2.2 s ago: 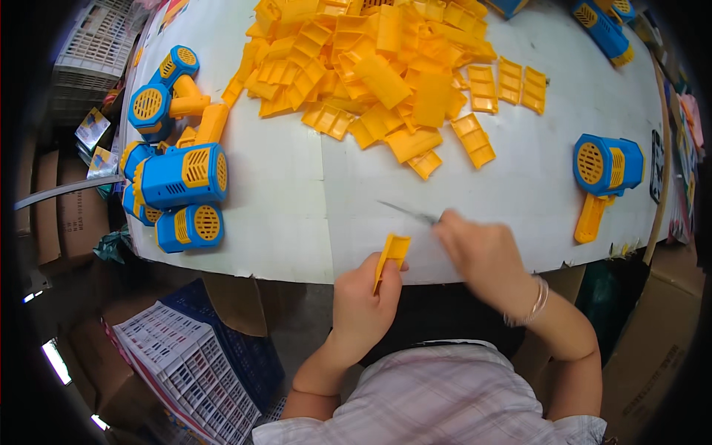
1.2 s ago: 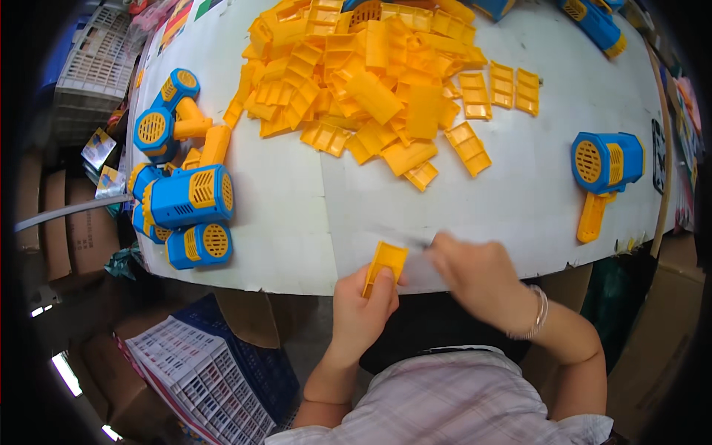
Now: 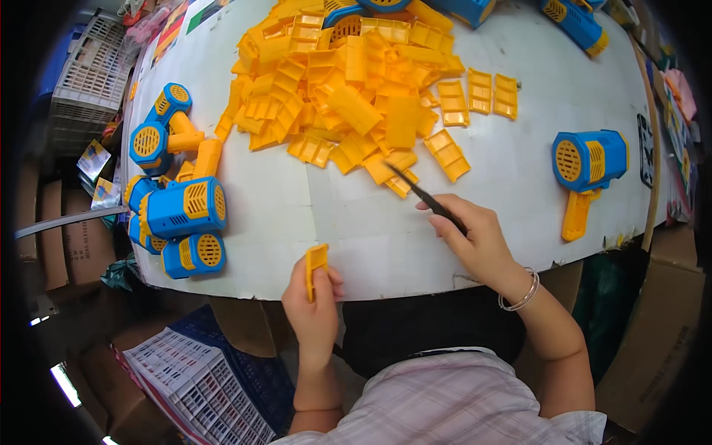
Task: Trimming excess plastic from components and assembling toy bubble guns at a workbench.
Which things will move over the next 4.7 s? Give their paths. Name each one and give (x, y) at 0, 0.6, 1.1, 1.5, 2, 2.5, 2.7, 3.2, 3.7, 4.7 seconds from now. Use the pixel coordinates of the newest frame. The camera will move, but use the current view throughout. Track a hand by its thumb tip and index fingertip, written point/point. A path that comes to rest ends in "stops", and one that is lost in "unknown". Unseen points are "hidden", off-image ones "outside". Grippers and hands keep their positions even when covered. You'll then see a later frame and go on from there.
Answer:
yellow plastic battery cover: (316, 267) (375, 262) (517, 258) (493, 271) (527, 287) hidden hidden hidden hidden (481, 313)
blue and yellow bubble gun: (589, 167) (589, 167) (516, 184) (504, 194) (494, 238) (471, 237) (472, 249) (472, 253) (473, 252) (472, 240)
left hand: (318, 267)/(325, 255) (360, 258)/(391, 243) (510, 260)/(508, 256) (485, 274)/(483, 273) (426, 274)/(426, 254) (478, 267)/(429, 219) (474, 281)/(425, 234) (481, 290)/(422, 242) (478, 291)/(419, 242) (481, 319)/(473, 262)
right hand: (437, 218)/(432, 207) (473, 228)/(485, 199) (526, 248)/(518, 232) (518, 260)/(499, 245) (526, 307)/(531, 264) (522, 261)/(522, 225) (514, 246)/(517, 237) (517, 230)/(523, 242) (522, 241)/(526, 243) (463, 343)/(466, 297)

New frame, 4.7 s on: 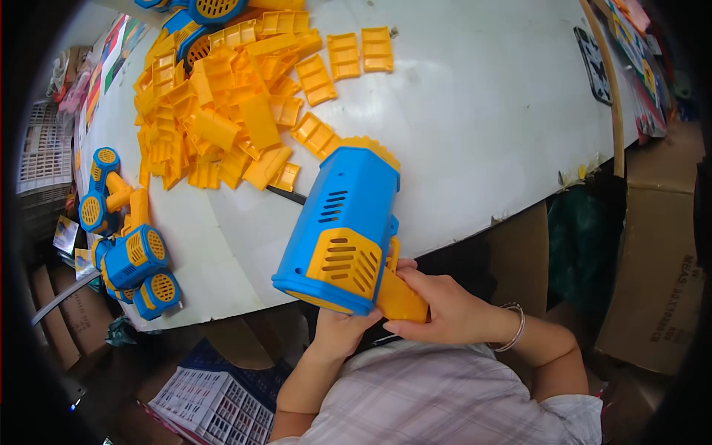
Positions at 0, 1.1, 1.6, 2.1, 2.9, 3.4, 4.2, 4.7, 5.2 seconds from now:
yellow plastic battery cover: (400, 298) (365, 299) (368, 297) hidden hidden hidden hidden hidden hidden
blue and yellow bubble gun: (345, 228) (329, 225) (333, 224) (82, 241) (99, 233) stops
yellow plastic battery cover: (259, 120) (259, 120) (259, 120) (259, 120) (261, 124) (263, 171) (334, 251) (410, 303) (415, 295)
blue and yellow bubble gun: (218, 8) (218, 8) (218, 8) (218, 8) (218, 8) (254, 32) (307, 145) (320, 287) (363, 270)
left hand: (385, 310)/(380, 243) (357, 314)/(353, 269) (358, 308)/(353, 271) (102, 267)/(85, 266) (280, 143)/(257, 126) (256, 175)/(249, 163) (315, 247)/(317, 232) (270, 299)/(327, 219) (347, 268)/(334, 236)
right hand: (389, 333)/(386, 281) (370, 333)/(376, 283) (368, 329)/(374, 276) (355, 174)/(353, 141) (260, 18)/(288, 1) (270, 116)/(266, 128) (336, 304)/(323, 199) (429, 323)/(401, 284) (414, 232)/(427, 230)

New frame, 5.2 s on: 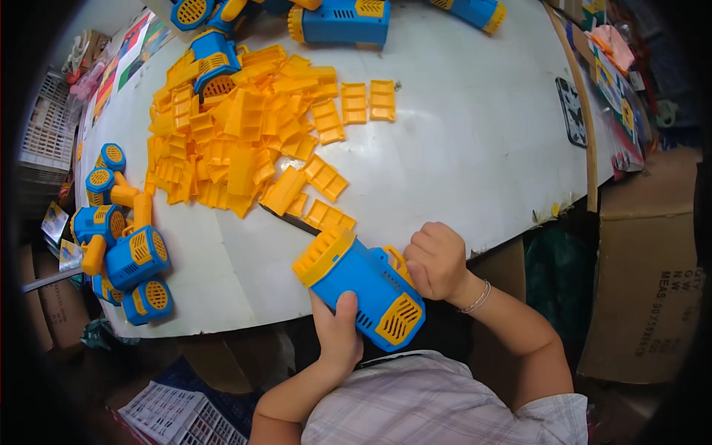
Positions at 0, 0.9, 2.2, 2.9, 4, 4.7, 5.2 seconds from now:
black craft knife: (296, 221) (296, 221) (296, 221) (296, 221) (296, 221) (309, 231) (325, 255)
yellow plastic battery cover: (405, 315) (412, 305) (354, 293) (340, 311) (325, 313) (281, 300) (288, 304)
blue and yellow bubble gun: (362, 289) (338, 284) (381, 209) (360, 225) (475, 147) stops
left hand: (346, 289)/(332, 263) (300, 277)/(324, 246) (381, 297)/(366, 273) (344, 316)/(344, 297) (325, 313)/(343, 283) (276, 310)/(330, 267) (296, 306)/(304, 285)
right hand: (405, 260)/(416, 260) (403, 268)/(403, 285) (441, 254)/(372, 251) (443, 248)/(356, 274) (509, 180)/(520, 171) (353, 249)/(348, 230) (363, 259)/(352, 265)

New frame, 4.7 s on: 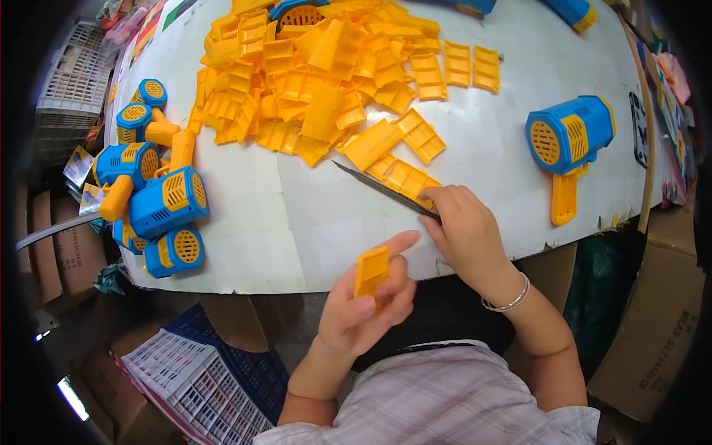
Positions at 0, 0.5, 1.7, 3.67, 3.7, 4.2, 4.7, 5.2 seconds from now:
black craft knife: (389, 192) (399, 223) (324, 265) (341, 245) (344, 226) (334, 257) (329, 266) (345, 229)
yellow plastic battery cover: (372, 273) (356, 272) (341, 264) (332, 264) (331, 265) (325, 263) (327, 264) (323, 268)
left hand: (357, 283)/(419, 238) (357, 275)/(370, 252) (344, 265)/(337, 254) (331, 267)/(335, 267) (331, 267)/(335, 269) (325, 267)/(321, 254) (326, 271)/(324, 257) (321, 268)/(326, 267)
right hand: (431, 220)/(432, 198) (444, 232)/(428, 237) (383, 278)/(363, 261) (366, 254)/(383, 247) (365, 247)/(383, 240) (357, 276)/(377, 267) (355, 278)/(374, 272) (362, 248)/(381, 244)

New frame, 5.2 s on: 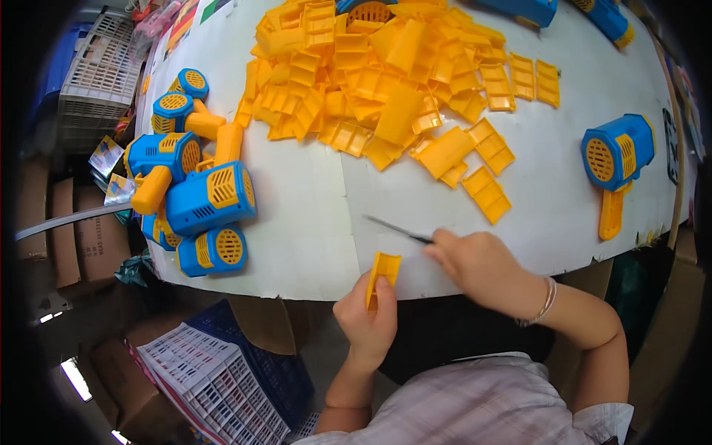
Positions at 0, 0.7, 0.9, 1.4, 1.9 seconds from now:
black craft knife: (418, 237) (415, 253) (420, 247) (423, 219) (454, 199)
right hand: (427, 257)/(446, 253) (430, 275)/(451, 270) (433, 269)/(454, 264) (438, 248)/(453, 248) (423, 255)/(421, 251)

